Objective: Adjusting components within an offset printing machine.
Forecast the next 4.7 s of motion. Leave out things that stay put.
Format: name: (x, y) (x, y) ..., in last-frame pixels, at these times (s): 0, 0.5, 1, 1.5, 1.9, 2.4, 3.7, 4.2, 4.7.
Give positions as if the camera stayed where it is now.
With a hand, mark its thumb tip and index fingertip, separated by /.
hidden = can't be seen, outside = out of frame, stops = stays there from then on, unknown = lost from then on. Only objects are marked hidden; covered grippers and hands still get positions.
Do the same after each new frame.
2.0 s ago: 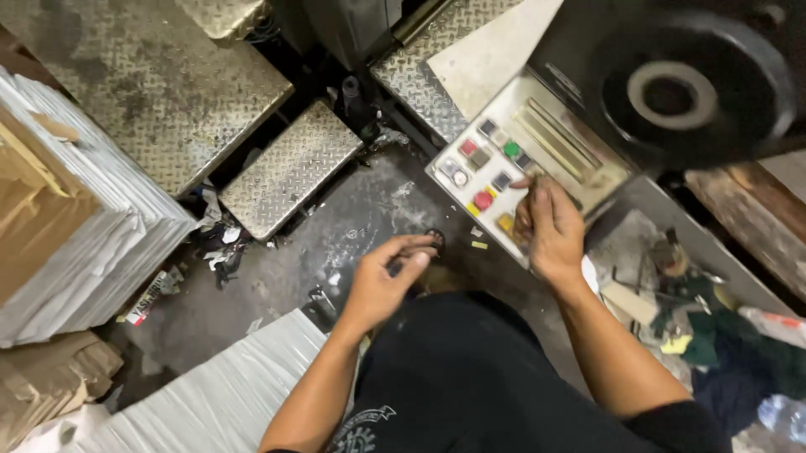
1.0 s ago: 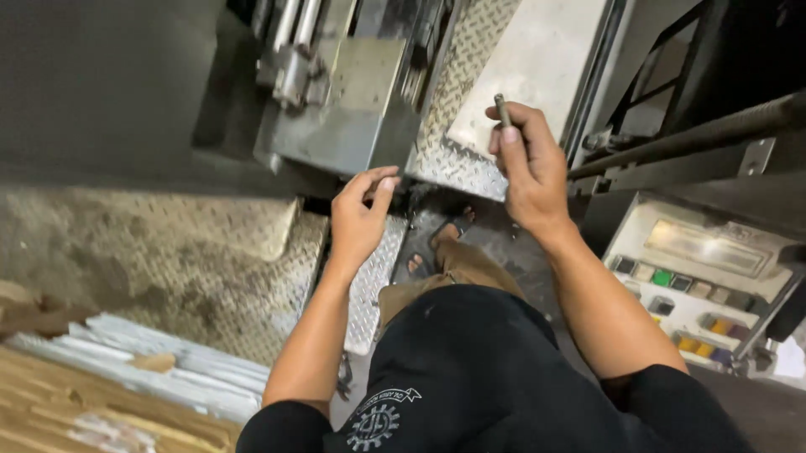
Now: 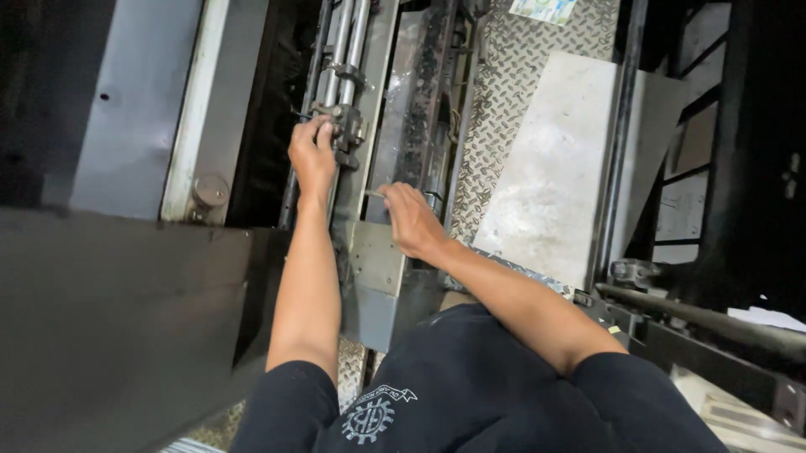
thick metal coil spring: (375, 194) (375, 188) (377, 138) (377, 143) (375, 140) (373, 141) (373, 146) (377, 142) (413, 121)
right hand: (392, 206)/(382, 192) (389, 200)/(379, 185) (380, 147)/(380, 135) (381, 150)/(382, 137) (380, 151)/(380, 138) (378, 152)/(377, 140) (373, 155)/(376, 144) (377, 153)/(378, 137) (417, 120)/(408, 105)

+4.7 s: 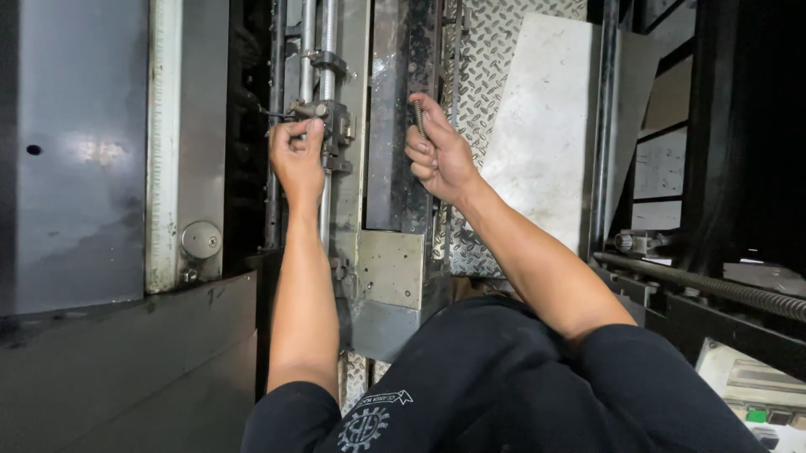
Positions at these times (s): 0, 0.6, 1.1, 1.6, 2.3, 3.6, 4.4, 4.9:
thick metal coil spring: (419, 118) (382, 128) (378, 133) (379, 136) (372, 136) (370, 137) (373, 136) (369, 142)
right hand: (425, 117)/(412, 100) (382, 134)/(370, 111) (380, 140)/(366, 118) (378, 141)/(366, 119) (376, 143)/(361, 122) (373, 144)/(358, 124) stops

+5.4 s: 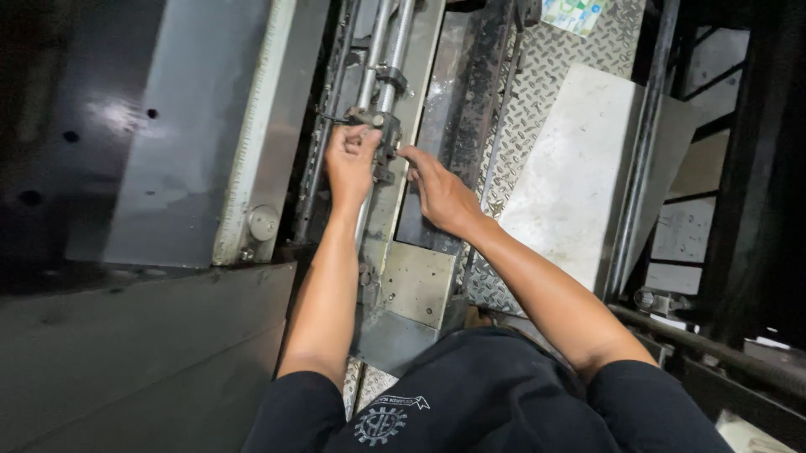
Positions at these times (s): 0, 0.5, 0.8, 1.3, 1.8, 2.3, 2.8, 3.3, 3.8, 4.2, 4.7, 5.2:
left hand: (376, 136)/(367, 130) (375, 138)/(364, 133) (369, 140)/(366, 134) (365, 145)/(363, 136) (375, 150)/(366, 137) (371, 148)/(361, 134) (369, 148)/(359, 136) (374, 157)/(359, 128) (378, 153)/(368, 138) stops
right hand: (420, 174)/(404, 149) (407, 166)/(391, 135) (408, 172)/(390, 142) (356, 148)/(376, 134) (355, 148)/(357, 142) (352, 148)/(355, 141) (353, 150)/(353, 140) (361, 157)/(368, 144) (370, 150)/(370, 135) (362, 155)/(373, 140) (364, 155)/(365, 142) (367, 150)/(368, 140)

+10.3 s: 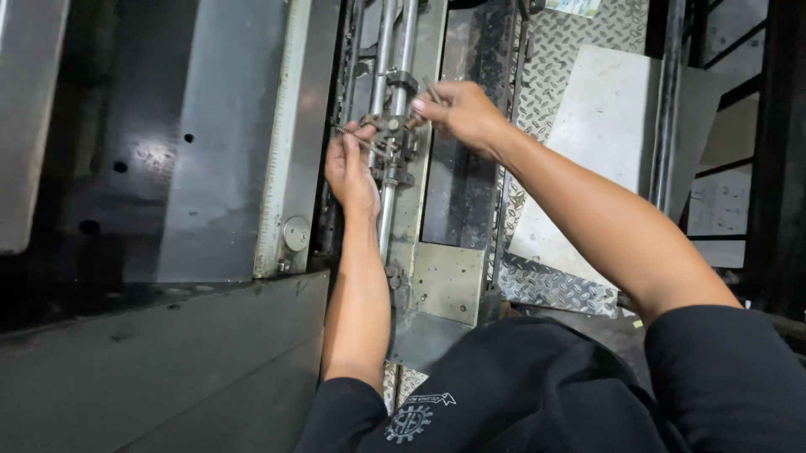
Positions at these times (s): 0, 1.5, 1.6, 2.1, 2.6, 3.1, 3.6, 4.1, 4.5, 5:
thick metal coil spring: (435, 96) (490, 188) (494, 186) (507, 186) (494, 177) (394, 111) hidden hidden hidden (387, 140)
thin metal coil spring: (363, 141) (447, 177) (449, 178) (476, 191) (455, 197) (413, 214) (380, 209) (375, 198) (375, 200) (355, 172)
small round metal nut: hidden (443, 198) (446, 203) (455, 208) (440, 213) (412, 236) (391, 217) (393, 199) (394, 201) (378, 165)
left hand: (349, 136)/(355, 124) (451, 185)/(460, 163) (453, 190)/(463, 162) (465, 192)/(492, 161) (447, 197)/(470, 161) (416, 219)/(423, 221) (378, 216)/(386, 208) (379, 196)/(387, 191) (381, 197)/(390, 192) (366, 163)/(374, 159)
right hand: (413, 106)/(416, 113) (496, 170)/(474, 167) (503, 170)/(482, 164) (519, 171)/(503, 165) (509, 162)/(494, 158) (397, 110)/(396, 88) (380, 139)/(372, 128) (382, 134)/(370, 128) (384, 140)/(376, 129) (410, 123)/(383, 108)

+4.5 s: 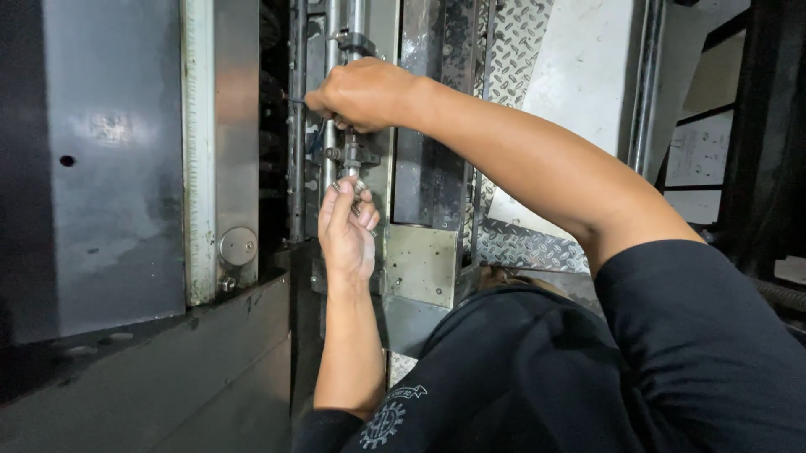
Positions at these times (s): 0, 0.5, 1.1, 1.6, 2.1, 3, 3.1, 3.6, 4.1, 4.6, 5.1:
thin metal coil spring: (338, 187) (311, 158) (295, 118) (391, 168) (529, 197) outside outside hidden hidden hidden hidden
small round metal nut: (359, 187) (337, 148) (382, 159) (421, 168) (564, 196) (695, 277) (701, 279) (644, 257) (532, 216) (405, 169) (316, 102)
left hand: (344, 184)/(354, 177) (323, 148)/(333, 141) (309, 104)/(318, 114) (398, 156)/(411, 164) (553, 194)/(540, 193) (696, 280)/(696, 262) (702, 285)/(701, 264) (640, 265)/(642, 243) (573, 236)/(584, 219) (389, 181)/(401, 165) (351, 124)/(338, 117)
right hand: (342, 118)/(331, 106) (369, 96)/(337, 80) (417, 97)/(402, 77) (426, 186)/(416, 157) (542, 234)/(541, 214) outside outside outside (718, 312)/(758, 288) (411, 169)/(398, 161) (326, 104)/(310, 94)

